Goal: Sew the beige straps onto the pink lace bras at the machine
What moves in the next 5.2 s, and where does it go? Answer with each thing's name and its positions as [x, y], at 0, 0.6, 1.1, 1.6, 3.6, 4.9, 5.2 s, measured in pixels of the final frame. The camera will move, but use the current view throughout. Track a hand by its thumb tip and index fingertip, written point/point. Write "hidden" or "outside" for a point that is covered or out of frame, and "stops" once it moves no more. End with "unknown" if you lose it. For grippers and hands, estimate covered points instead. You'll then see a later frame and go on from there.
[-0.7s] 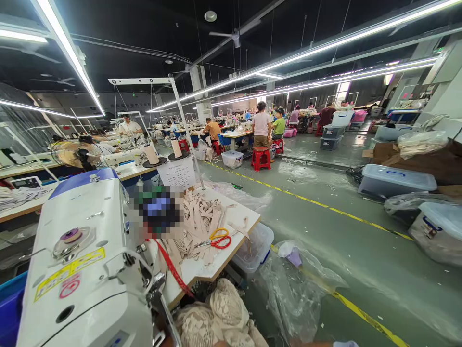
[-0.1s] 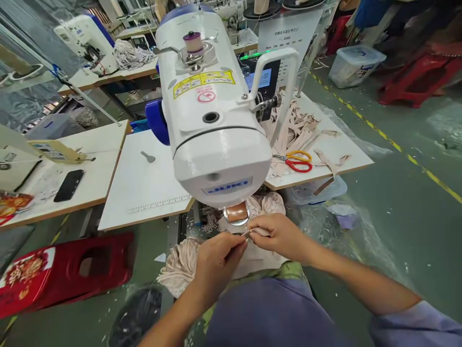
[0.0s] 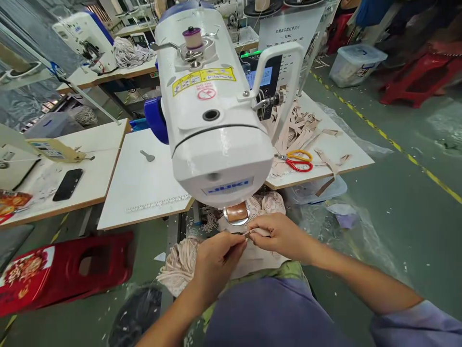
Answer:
pink lace bra: [256, 258] [252, 258] [252, 241] [247, 239] [266, 234] [242, 257] [237, 262]
beige strap: [254, 232] [253, 238] [237, 211] [236, 219] hidden hidden [225, 238]
left hand: [242, 241]/[246, 244] [242, 238]/[248, 239] [227, 221]/[230, 218] [224, 223]/[232, 215] [230, 229]/[234, 209] [215, 241]/[210, 253] [220, 234]/[227, 237]
right hand: [250, 235]/[245, 238] [249, 242]/[245, 245] [240, 211]/[250, 217] [241, 213]/[238, 210] unknown

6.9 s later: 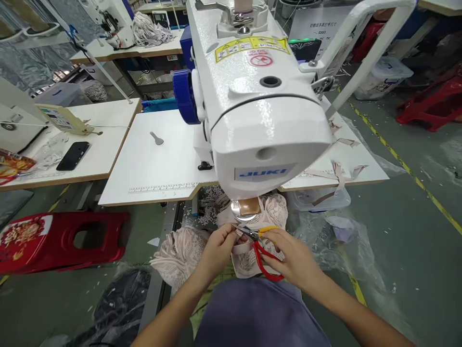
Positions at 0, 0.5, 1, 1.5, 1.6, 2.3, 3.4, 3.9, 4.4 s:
red and yellow scissors: [263, 248] [261, 252] [269, 252] [302, 170] [315, 165] stops
pink lace bra: [249, 258] [248, 258] [250, 253] [262, 252] [259, 249] [271, 228] [266, 224] [253, 225] [267, 223]
beige strap: [240, 245] [234, 244] [232, 241] [236, 231] [232, 226] hidden hidden hidden hidden
left hand: [242, 230]/[243, 239] [240, 225]/[238, 237] [231, 222]/[233, 231] [227, 227]/[233, 227] [226, 226]/[230, 228] [250, 220]/[250, 212] [240, 211]/[238, 221] [232, 212]/[235, 209] [241, 211]/[243, 209]
right hand: [266, 251]/[260, 237] [265, 261]/[258, 243] [274, 254]/[265, 243] [294, 175]/[291, 171] [289, 181]/[286, 176] [258, 195]/[261, 196] unknown

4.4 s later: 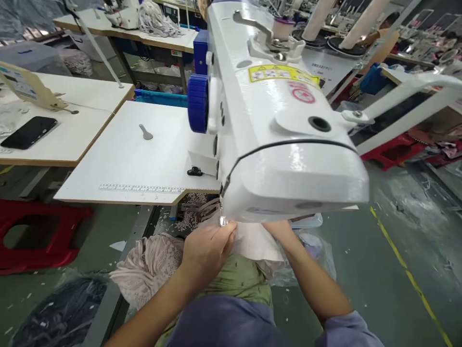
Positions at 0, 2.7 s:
pink lace bra: [256, 244] [258, 289]
left hand: [233, 230]/[233, 227] [257, 273]/[241, 287]
right hand: [246, 201]/[240, 198] [279, 241]/[267, 235]

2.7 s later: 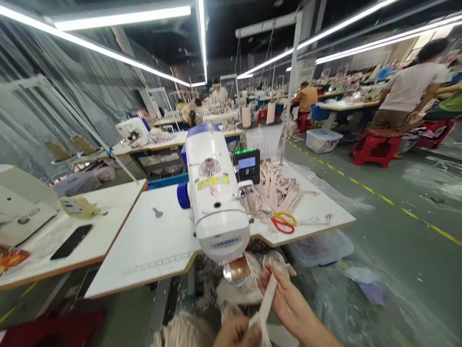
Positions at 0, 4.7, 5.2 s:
pink lace bra: [271, 333] [261, 293] [259, 298]
left hand: [261, 311]/[257, 338] [251, 287]/[243, 263] [246, 287]/[243, 261]

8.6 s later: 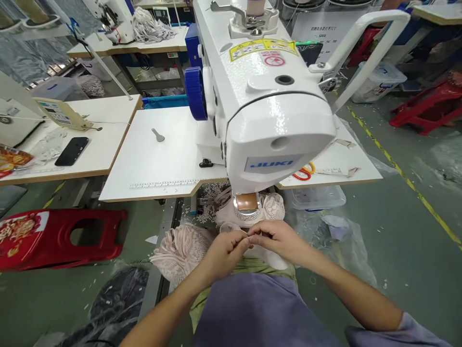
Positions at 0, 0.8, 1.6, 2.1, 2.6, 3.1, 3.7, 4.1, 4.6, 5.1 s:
pink lace bra: [263, 253] [231, 239] [225, 228] [231, 231] [234, 227] [236, 226] [239, 224] [239, 221] [247, 238] [227, 211]
beige strap: [247, 234] [229, 225] [241, 261] [245, 258] [241, 264] [258, 224] [246, 255] [257, 249] [275, 211] [255, 202]
left hand: [251, 237]/[250, 253] [231, 234]/[232, 232] [243, 226]/[243, 225] [249, 235]/[250, 228] [252, 233]/[252, 234] [252, 232]/[250, 240] [259, 231]/[251, 236] [256, 224]/[249, 227] [193, 241]/[222, 210] [240, 233]/[250, 208]
right hand: [247, 238]/[246, 243] [243, 243]/[241, 238] [251, 234]/[245, 233] [251, 235]/[250, 238] [251, 236]/[249, 239] [262, 230]/[261, 228] [258, 232]/[257, 236] [259, 226]/[258, 232] [269, 228]/[263, 229] [257, 201]/[272, 200]

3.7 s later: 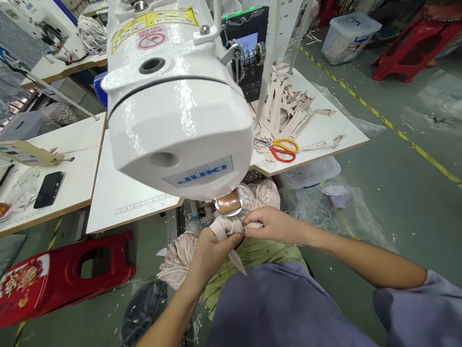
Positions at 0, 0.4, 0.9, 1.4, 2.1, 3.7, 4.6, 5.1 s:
pink lace bra: [225, 228] [224, 226] [229, 246] [209, 219] [212, 220] hidden [211, 226] [216, 217]
beige strap: [237, 260] [247, 251] [248, 213] [236, 202] hidden hidden hidden hidden
left hand: [245, 232]/[240, 238] [241, 225]/[237, 229] [173, 263]/[207, 217] [231, 237]/[232, 210] [231, 227]/[232, 201] [232, 223]/[227, 201] [234, 222]/[226, 197] [239, 229]/[214, 206]
right hand: [246, 232]/[247, 236] [245, 226]/[247, 231] [245, 233]/[239, 236] [237, 201]/[250, 198] [236, 195]/[233, 199] unknown

